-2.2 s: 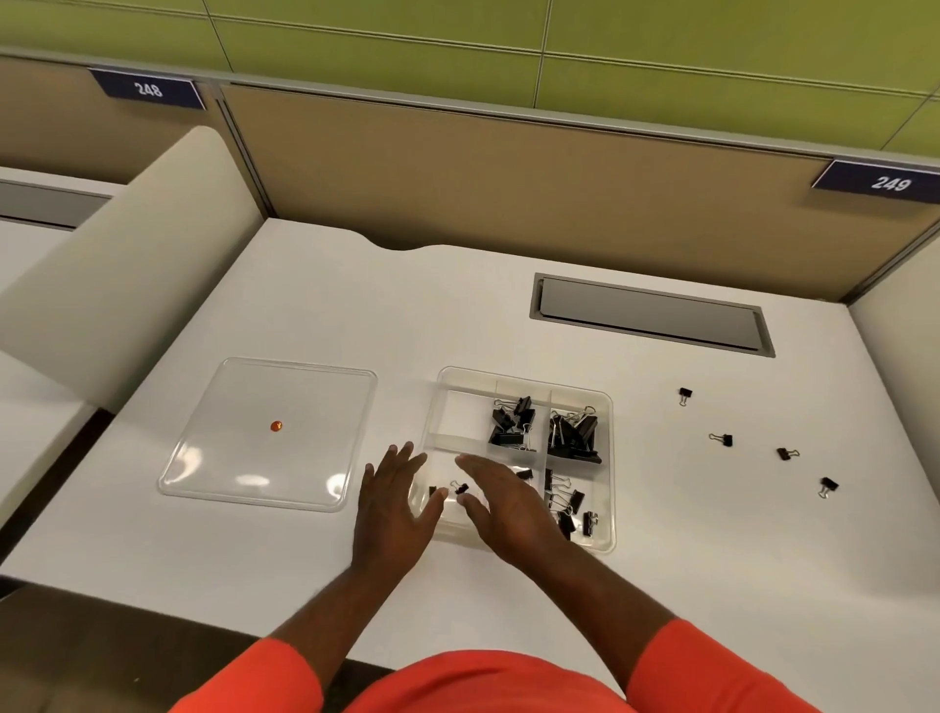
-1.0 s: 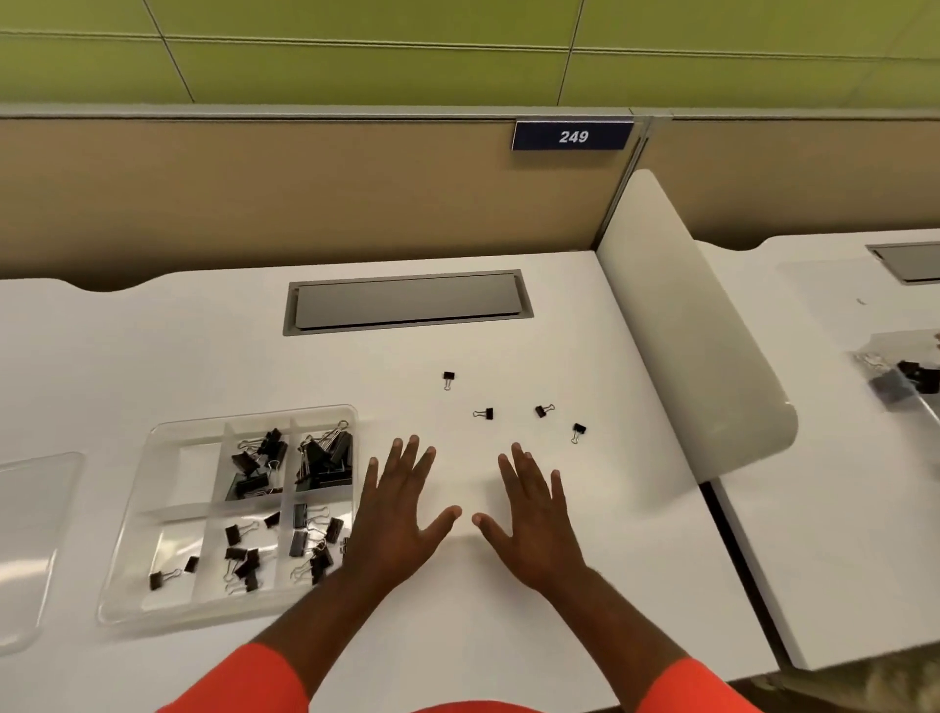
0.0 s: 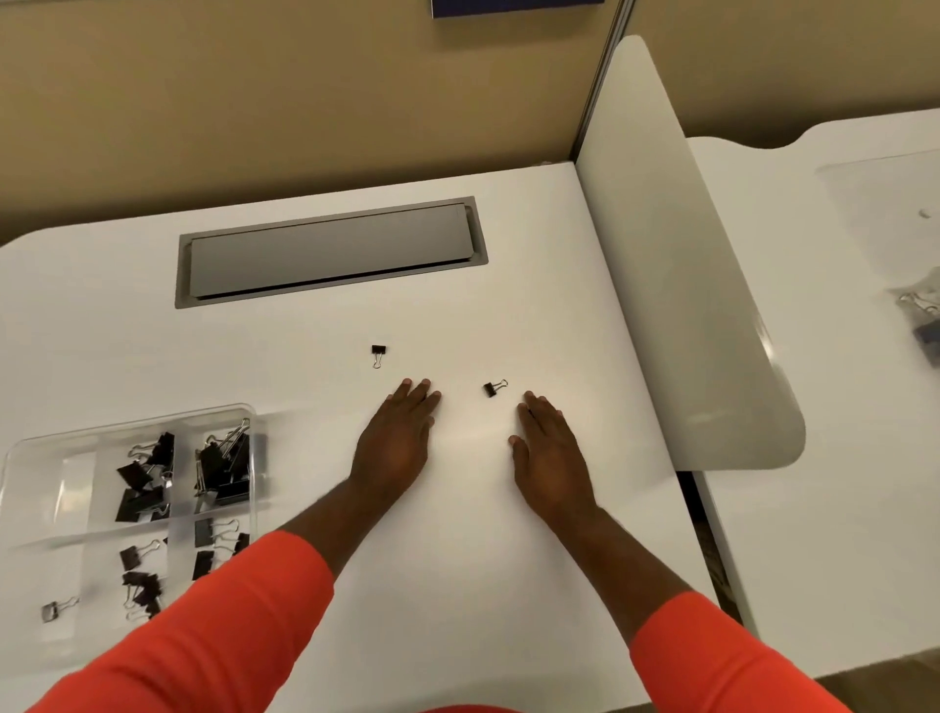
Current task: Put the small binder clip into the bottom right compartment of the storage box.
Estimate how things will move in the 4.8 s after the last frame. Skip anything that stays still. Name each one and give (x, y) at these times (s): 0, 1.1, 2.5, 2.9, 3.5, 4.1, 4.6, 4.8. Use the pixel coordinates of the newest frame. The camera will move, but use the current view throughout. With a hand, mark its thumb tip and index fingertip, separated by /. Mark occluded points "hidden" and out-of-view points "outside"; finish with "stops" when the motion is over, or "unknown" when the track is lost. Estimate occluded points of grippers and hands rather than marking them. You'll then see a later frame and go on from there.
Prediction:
small black binder clip: (493, 388) (493, 388) (493, 388) (493, 388) (493, 388) (493, 388) (490, 398) (478, 413)
left hand: (423, 419)/(432, 399) (325, 533)/(327, 520) (6, 648)/outside (96, 632)/(25, 547) (330, 512)/(294, 433) (384, 406)/(360, 356) (383, 378)/(388, 369) (372, 394)/(385, 387)
right hand: (520, 439)/(525, 407) (370, 507)/(370, 492) (15, 644)/(59, 551) (139, 607)/(188, 512) (381, 504)/(421, 436) (472, 424)/(487, 379) (493, 420)/(482, 393) (488, 420)/(480, 402)

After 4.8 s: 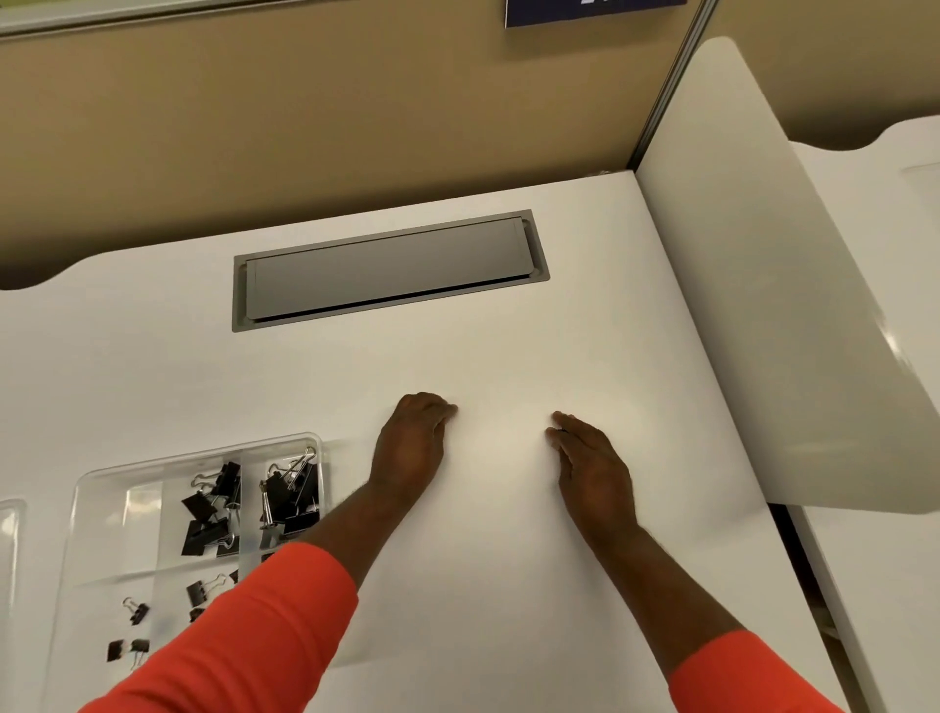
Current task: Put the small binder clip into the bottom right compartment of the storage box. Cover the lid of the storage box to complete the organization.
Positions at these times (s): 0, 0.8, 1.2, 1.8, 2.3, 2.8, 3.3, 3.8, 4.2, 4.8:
small black binder clip: (548, 439) (495, 512) (408, 537) (159, 635) hidden hidden hidden hidden hidden hidden
clear plastic lid with orange sticker: (9, 595) (9, 595) (9, 595) (9, 595) (9, 595) (9, 595) (9, 595) (9, 595) (5, 590) outside
left hand: (438, 420)/(450, 412) (427, 545)/(443, 538) (346, 596)/(362, 589) (92, 678)/(99, 660) outside/(13, 660) outside outside outside outside outside
right hand: (561, 448)/(551, 428) (513, 545)/(490, 530) (418, 573)/(392, 559) (160, 676)/(127, 665) outside/(63, 662) outside outside outside outside/(14, 579) outside

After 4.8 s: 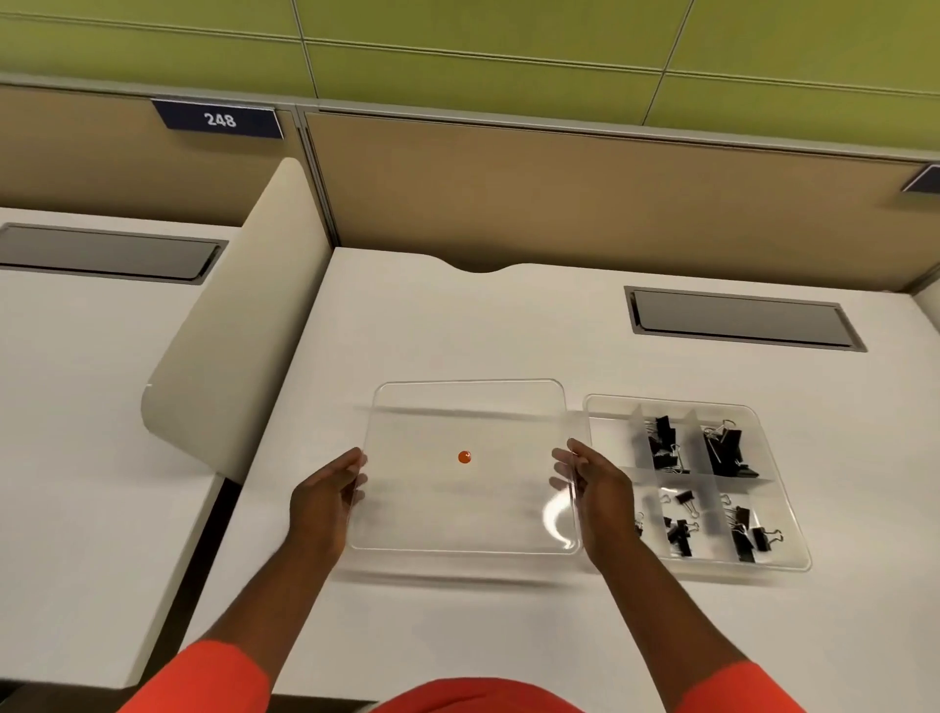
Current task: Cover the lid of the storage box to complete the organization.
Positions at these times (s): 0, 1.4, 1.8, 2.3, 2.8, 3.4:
clear plastic lid with orange sticker: (464, 463) (665, 470) (669, 476) (682, 483) (675, 484) (673, 485)
left hand: (361, 471)/(364, 454) (603, 475)/(592, 459) (602, 487)/(591, 461) (667, 523)/(630, 470) (676, 534)/(634, 477) (670, 468)/(612, 397)
right hand: (584, 466)/(575, 449) (787, 481)/(781, 462) (793, 493)/(790, 465) (772, 529)/(778, 480) (758, 536)/(769, 487) (750, 453)/(760, 411)

